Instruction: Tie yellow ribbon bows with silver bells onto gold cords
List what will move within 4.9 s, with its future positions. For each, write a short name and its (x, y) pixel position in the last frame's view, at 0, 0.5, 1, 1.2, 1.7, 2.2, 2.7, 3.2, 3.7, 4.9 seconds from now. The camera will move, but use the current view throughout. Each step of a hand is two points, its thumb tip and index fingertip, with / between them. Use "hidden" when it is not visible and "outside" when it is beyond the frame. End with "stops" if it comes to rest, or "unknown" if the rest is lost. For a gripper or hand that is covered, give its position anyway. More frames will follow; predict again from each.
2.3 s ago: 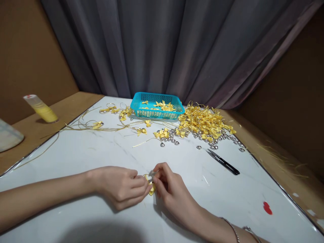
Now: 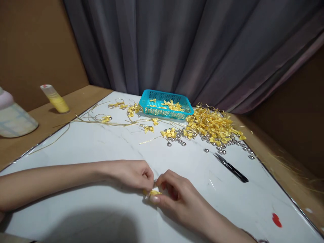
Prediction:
yellow ribbon bow with silver bell and gold cord: (153, 194) (156, 193) (155, 193) (155, 193) (155, 187) (155, 187) (155, 187) (157, 183) stops
left hand: (148, 192)/(147, 195) (149, 191)/(149, 194) (146, 190)/(148, 194) (146, 190)/(148, 195) (147, 190)/(149, 196) (148, 193)/(149, 197) (149, 192)/(149, 198) (150, 186)/(151, 191) stops
right hand: (153, 195)/(157, 193) (156, 200)/(157, 192) (155, 199)/(159, 199) (156, 197)/(158, 199) (162, 193)/(160, 199) (161, 193)/(159, 198) (156, 190)/(158, 197) (162, 190)/(161, 187) (160, 185)/(158, 185) (155, 186)/(159, 187)

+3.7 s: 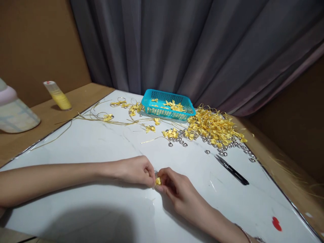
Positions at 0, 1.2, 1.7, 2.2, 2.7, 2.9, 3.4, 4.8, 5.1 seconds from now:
right hand: (161, 185)/(159, 185) (157, 186)/(160, 187) (161, 177)/(161, 187) (159, 183)/(162, 187) (159, 189)/(157, 195) (159, 189)/(156, 194) (157, 190)/(154, 194) (162, 188)/(155, 190) (163, 187)/(158, 187)

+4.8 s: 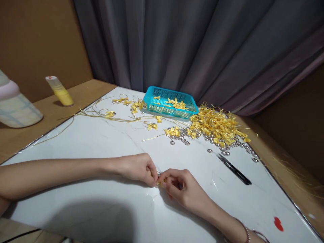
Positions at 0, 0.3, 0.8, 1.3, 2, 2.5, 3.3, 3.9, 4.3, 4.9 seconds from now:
yellow ribbon bow with silver bell and gold cord: (160, 182) (161, 180) (161, 179) (162, 177) (163, 174) (162, 175) (162, 176) (162, 175) (160, 177) (163, 178)
left hand: (154, 186)/(155, 188) (153, 185)/(156, 188) (153, 184)/(155, 188) (153, 181)/(155, 188) (154, 179)/(157, 188) (154, 179)/(157, 186) (154, 179)/(158, 185) (153, 180)/(156, 187) (152, 176)/(157, 183) (157, 177)/(159, 183)
right hand: (164, 186)/(157, 187) (165, 184)/(160, 184) (164, 187)/(158, 186) (163, 187)/(161, 198) (165, 182)/(160, 192) (165, 182)/(161, 193) (166, 181)/(165, 195) (165, 181)/(165, 196) (165, 179)/(162, 189) (164, 174)/(164, 186)

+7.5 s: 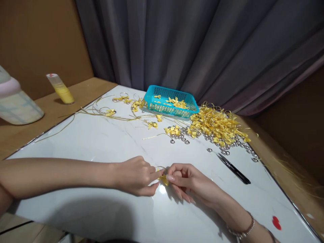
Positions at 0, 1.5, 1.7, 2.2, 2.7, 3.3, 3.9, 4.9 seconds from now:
yellow ribbon bow with silver bell and gold cord: (164, 180) (163, 182) (166, 182) (167, 182) (166, 179) (165, 176) (163, 172) (165, 174)
left hand: (156, 183)/(160, 175) (159, 179)/(152, 179) (160, 179)/(155, 180) (162, 176)/(158, 175) (163, 174)/(157, 179) (165, 176)/(158, 174) (167, 175)/(160, 166) (165, 179)/(159, 168)
right hand: (166, 174)/(171, 182) (162, 167)/(167, 175) (163, 167)/(167, 174) (167, 168)/(168, 172) (167, 163)/(169, 170) (175, 162)/(172, 154) (171, 169)/(168, 176) (171, 165)/(171, 172)

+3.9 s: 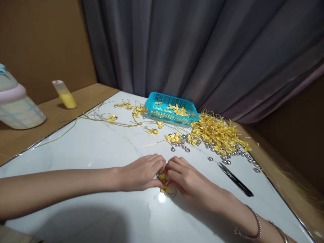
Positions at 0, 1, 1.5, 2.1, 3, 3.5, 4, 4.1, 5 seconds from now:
yellow ribbon bow with silver bell and gold cord: (164, 182) (166, 185) (166, 187) (167, 187) (169, 186) (172, 178) (171, 181) (168, 177) (170, 191)
left hand: (167, 186)/(161, 176) (165, 190)/(159, 177) (162, 190)/(153, 183) (155, 193)/(161, 195) (160, 191)/(167, 189) (165, 186)/(167, 183) (163, 173)/(166, 172) (163, 172)/(167, 173) (164, 181)/(163, 182)
right hand: (171, 179)/(169, 187) (171, 175)/(171, 183) (168, 179)/(179, 184) (159, 167)/(172, 179) (165, 172)/(179, 180) (166, 167)/(179, 177) (165, 167)/(181, 176) (164, 167)/(181, 175) (168, 168)/(174, 184)

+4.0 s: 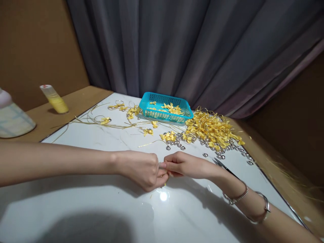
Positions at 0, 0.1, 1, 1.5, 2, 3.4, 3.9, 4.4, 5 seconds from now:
yellow ribbon bow with silver bell and gold cord: (165, 180) (162, 176) (165, 189) (163, 196) hidden (169, 200) (163, 205) (159, 210) (163, 176)
left hand: (157, 172)/(160, 171) (157, 171)/(161, 171) (159, 181)/(158, 181) (157, 184)/(158, 188) (160, 178)/(162, 177) (165, 198)/(163, 200) (161, 197)/(160, 198) (152, 196)/(155, 203) (162, 183)/(149, 181)
right hand: (158, 166)/(175, 173) (158, 166)/(175, 173) (162, 167)/(168, 183) (164, 175)/(168, 188) (162, 164)/(169, 176) (167, 178)/(168, 194) (170, 196)/(165, 205) (159, 203)/(162, 208) (166, 190)/(162, 183)

